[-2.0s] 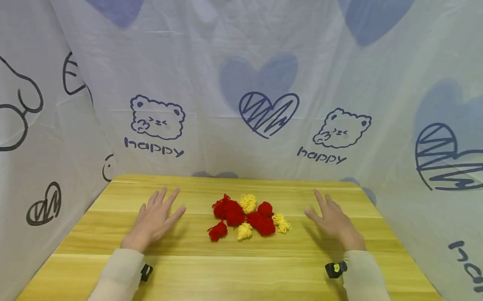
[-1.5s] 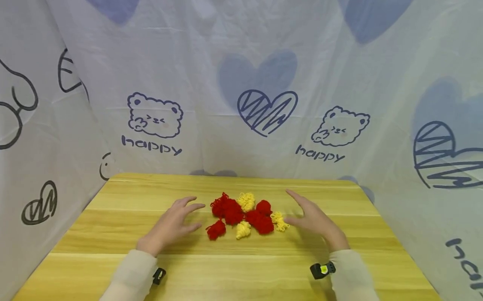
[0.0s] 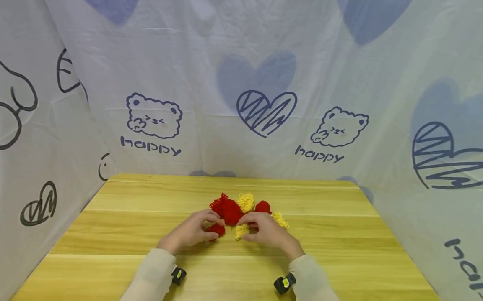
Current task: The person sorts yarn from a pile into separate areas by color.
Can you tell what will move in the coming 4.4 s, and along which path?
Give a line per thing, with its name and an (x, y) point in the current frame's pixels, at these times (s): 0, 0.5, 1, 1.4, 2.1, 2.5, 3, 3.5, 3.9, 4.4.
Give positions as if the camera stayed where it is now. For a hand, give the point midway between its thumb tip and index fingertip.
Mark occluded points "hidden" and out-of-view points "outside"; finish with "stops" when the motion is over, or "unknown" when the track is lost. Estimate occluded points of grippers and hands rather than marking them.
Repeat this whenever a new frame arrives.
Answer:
small yellow yarn bundle: (242, 231) (240, 236) (240, 239) (242, 238) (243, 239) (247, 238) (248, 239) (248, 237) (252, 234) (259, 228)
right hand: (238, 227) (238, 232) (238, 234) (237, 235) (238, 235) (241, 235) (242, 235) (243, 233) (246, 229) (253, 225)

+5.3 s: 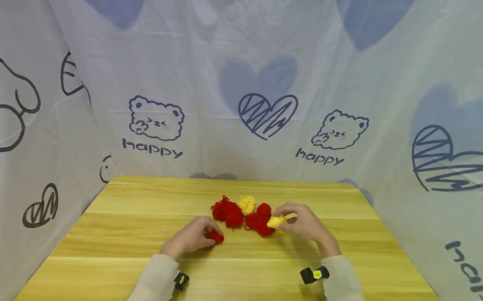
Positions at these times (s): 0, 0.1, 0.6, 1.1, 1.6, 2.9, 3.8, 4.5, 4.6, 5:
small yellow yarn bundle: (277, 222) (278, 221) (285, 219) (293, 218) (298, 219) (334, 223) (345, 230) (347, 232) stops
right hand: (272, 219) (273, 218) (280, 216) (287, 216) (293, 216) (327, 219) (337, 225) (340, 226) stops

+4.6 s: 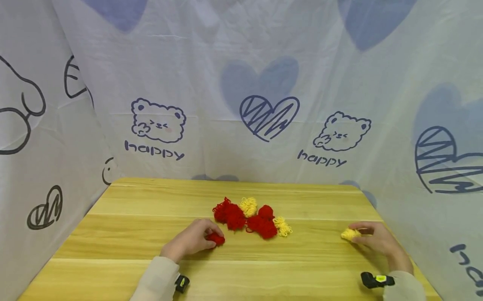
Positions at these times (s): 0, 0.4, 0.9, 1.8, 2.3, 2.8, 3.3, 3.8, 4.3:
small red yarn bundle: (215, 239) (215, 239) (215, 240) (205, 233) (183, 231) (170, 230) (158, 230) (147, 234) (138, 236)
left hand: (219, 237) (220, 237) (219, 237) (210, 229) (190, 227) (177, 227) (165, 228) (155, 231) (146, 232)

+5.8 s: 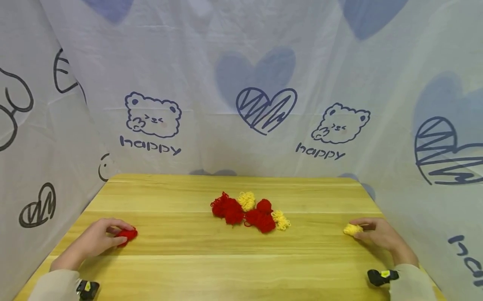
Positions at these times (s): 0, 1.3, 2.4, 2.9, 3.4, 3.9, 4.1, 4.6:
left hand: (135, 231) (144, 218) (183, 211) (195, 213) (199, 214) (205, 212) (207, 213) (220, 212)

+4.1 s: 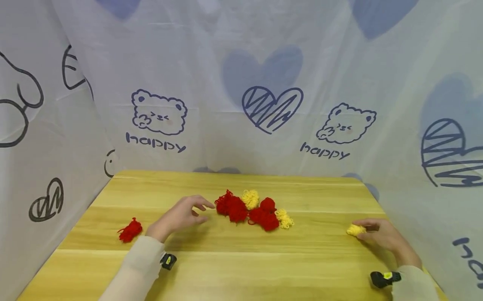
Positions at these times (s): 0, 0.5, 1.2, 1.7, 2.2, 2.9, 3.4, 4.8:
left hand: (211, 211) (224, 209) (248, 210) (254, 211) (261, 214) (264, 219) (266, 222) (261, 220)

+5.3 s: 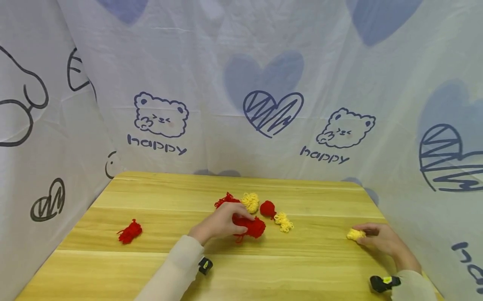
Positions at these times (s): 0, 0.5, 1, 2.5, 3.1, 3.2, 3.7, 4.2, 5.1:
large red yarn bundle: (249, 227) (232, 224) (211, 221) (182, 220) (164, 222) (162, 222) (155, 227) (151, 229) (148, 232)
left hand: (249, 221) (234, 219) (212, 216) (184, 215) (169, 217) (167, 218) (162, 222) (157, 223) (154, 227)

